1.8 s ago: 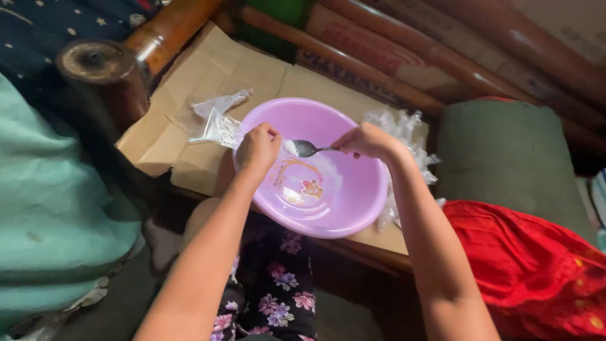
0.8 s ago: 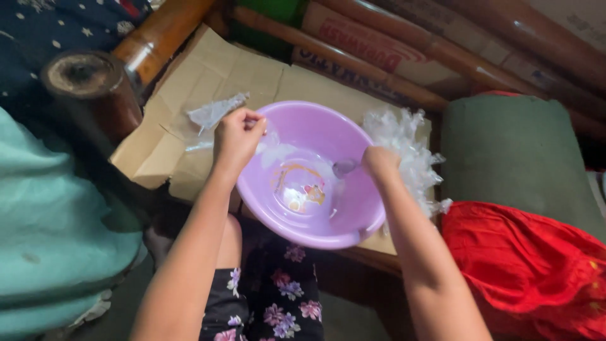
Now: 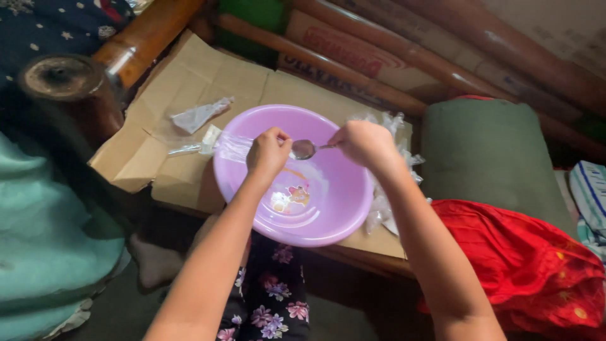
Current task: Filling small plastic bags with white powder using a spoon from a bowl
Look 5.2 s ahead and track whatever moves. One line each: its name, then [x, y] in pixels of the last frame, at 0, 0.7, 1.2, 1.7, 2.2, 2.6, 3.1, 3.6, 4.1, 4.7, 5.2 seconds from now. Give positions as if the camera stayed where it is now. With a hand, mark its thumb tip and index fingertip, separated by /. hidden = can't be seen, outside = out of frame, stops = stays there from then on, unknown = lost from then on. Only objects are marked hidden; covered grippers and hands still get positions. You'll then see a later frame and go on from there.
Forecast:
metal spoon: [315, 148] [313, 179] [306, 158] stops
small clear plastic bag: [228, 144] [285, 140] [286, 140] [306, 142] [283, 167] [288, 174] [276, 178] [283, 170] [290, 170] [302, 178] [402, 166]
left hand: [287, 142]/[286, 141] [282, 127]/[282, 124] [291, 126]/[289, 120] [304, 160]/[307, 149] [283, 145]/[287, 139] [285, 184]/[292, 178] [278, 174]/[276, 163] [284, 169]/[283, 162] [287, 175]/[287, 160] [300, 179]/[299, 156] [202, 146]/[203, 139]
right hand: [338, 146]/[331, 147] [325, 190]/[319, 180] [293, 140]/[304, 102] [304, 124]/[303, 111] [290, 197]/[287, 191] [298, 166]/[300, 160] [292, 174]/[292, 171] [291, 177]/[296, 175] [293, 172]/[293, 166] [306, 180]/[306, 181] [418, 170]/[415, 170]

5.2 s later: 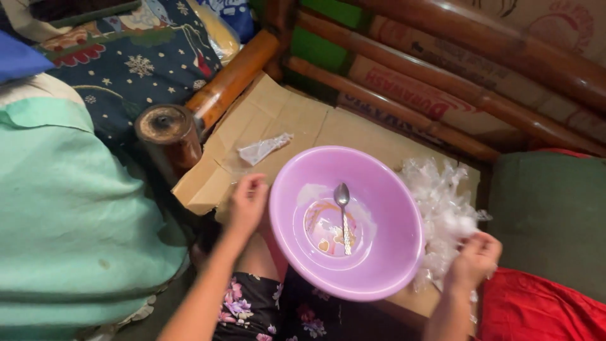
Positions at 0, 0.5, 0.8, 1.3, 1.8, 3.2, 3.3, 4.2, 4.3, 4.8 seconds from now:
small clear plastic bag: [249, 178] [249, 178] [250, 176] [292, 181] [296, 195] [321, 204] [318, 207] [340, 248] [345, 252] [354, 257]
left hand: [261, 185]/[263, 178] [245, 195]/[243, 182] [245, 180]/[241, 178] [276, 164]/[281, 171] [285, 173]/[292, 179] [301, 200]/[295, 203] [299, 202]/[294, 205] [348, 263]/[340, 229] [348, 259]/[349, 245] [351, 258]/[350, 251]
right hand: [482, 235]/[479, 235] [349, 253]/[357, 236] [323, 269]/[321, 263] [346, 218]/[348, 200] [346, 219]/[348, 207] [414, 223]/[370, 203] [369, 227]/[367, 214] [342, 249]/[343, 248] [343, 244]/[343, 252] [352, 251]/[360, 247]

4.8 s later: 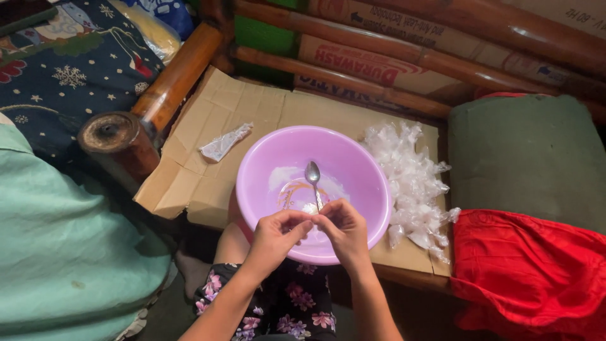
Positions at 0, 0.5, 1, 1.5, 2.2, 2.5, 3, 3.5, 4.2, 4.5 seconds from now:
metal spoon: [315, 188] [315, 188] [315, 188] [315, 188] [315, 188] [317, 188] [329, 180] [297, 187] [321, 186] [303, 178]
small clear plastic bag: [312, 221] [307, 216] [305, 213] [286, 249] [232, 166] [155, 201] [143, 236] [147, 233] [239, 197] [237, 192]
left hand: [312, 224]/[311, 218] [308, 212]/[307, 209] [306, 219]/[302, 202] [297, 236]/[294, 226] [208, 182]/[213, 173] [146, 220]/[149, 208] [129, 245]/[113, 241] [138, 242]/[129, 238] [279, 180]/[278, 178] [283, 183]/[282, 183]
right hand: [312, 217]/[320, 212] [312, 210]/[310, 208] [309, 213]/[308, 219] [292, 246]/[299, 255] [327, 198]/[322, 182] [327, 202]/[334, 204] [343, 188]/[343, 189] [320, 186]/[317, 188] [343, 185]/[351, 181] [314, 166]/[318, 164]

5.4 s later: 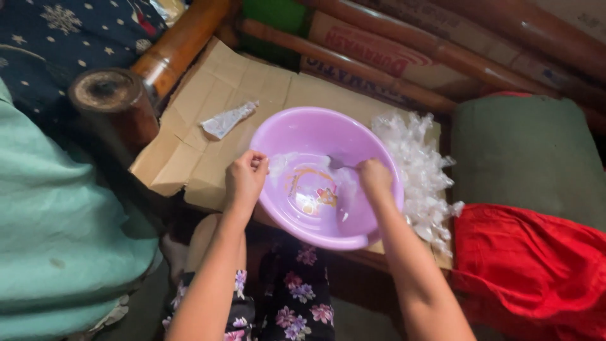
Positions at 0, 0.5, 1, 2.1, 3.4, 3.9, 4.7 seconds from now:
metal spoon: [345, 166] [316, 170] [333, 154] [337, 146] [359, 168] [300, 190] [364, 131]
small clear plastic bag: [276, 166] [275, 164] [299, 165] [286, 175] [273, 149] [279, 154] [322, 142]
left hand: [266, 162]/[265, 159] [267, 156]/[267, 156] [301, 156]/[299, 156] [283, 152]/[281, 152] [269, 139]/[268, 135] [271, 143]/[270, 140] [327, 135]/[325, 135]
right hand: [359, 169]/[358, 169] [338, 175]/[336, 169] [357, 150]/[355, 153] [365, 151]/[363, 143] [378, 175]/[373, 175] [322, 196]/[316, 194] [395, 136]/[392, 140]

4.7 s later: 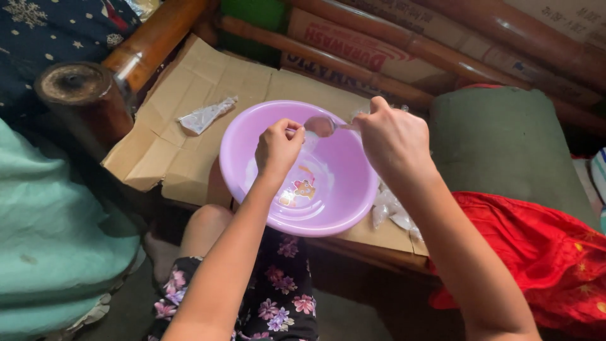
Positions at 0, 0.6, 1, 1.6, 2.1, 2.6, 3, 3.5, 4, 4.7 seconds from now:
metal spoon: [334, 126] [313, 181] [304, 175] [288, 164] stops
small clear plastic bag: [296, 138] [287, 142] [274, 159] [294, 207] [272, 177] [267, 182] [284, 182] [278, 186] [296, 192] hidden
left hand: [301, 131]/[300, 132] [281, 138]/[282, 135] [286, 191]/[269, 140] [294, 194]/[297, 189] [273, 170]/[276, 163] [266, 178]/[267, 175] [282, 193]/[281, 176] [274, 187]/[271, 172] [291, 200]/[290, 193] [199, 190]/[194, 181]
right hand: [366, 130]/[364, 135] [328, 189]/[327, 178] [268, 169]/[267, 153] [286, 197]/[286, 191] [280, 185]/[286, 171] [270, 192]/[278, 187] [294, 182]/[293, 186] [283, 190]/[285, 187] [305, 191]/[308, 188] [347, 170]/[345, 147]

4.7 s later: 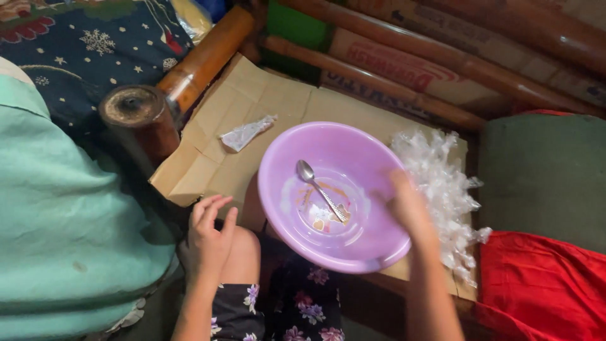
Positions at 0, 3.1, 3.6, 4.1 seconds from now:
right hand: [385, 197]/[385, 173] [322, 249]/[322, 231] [324, 249]/[324, 228] [319, 248]/[321, 226]

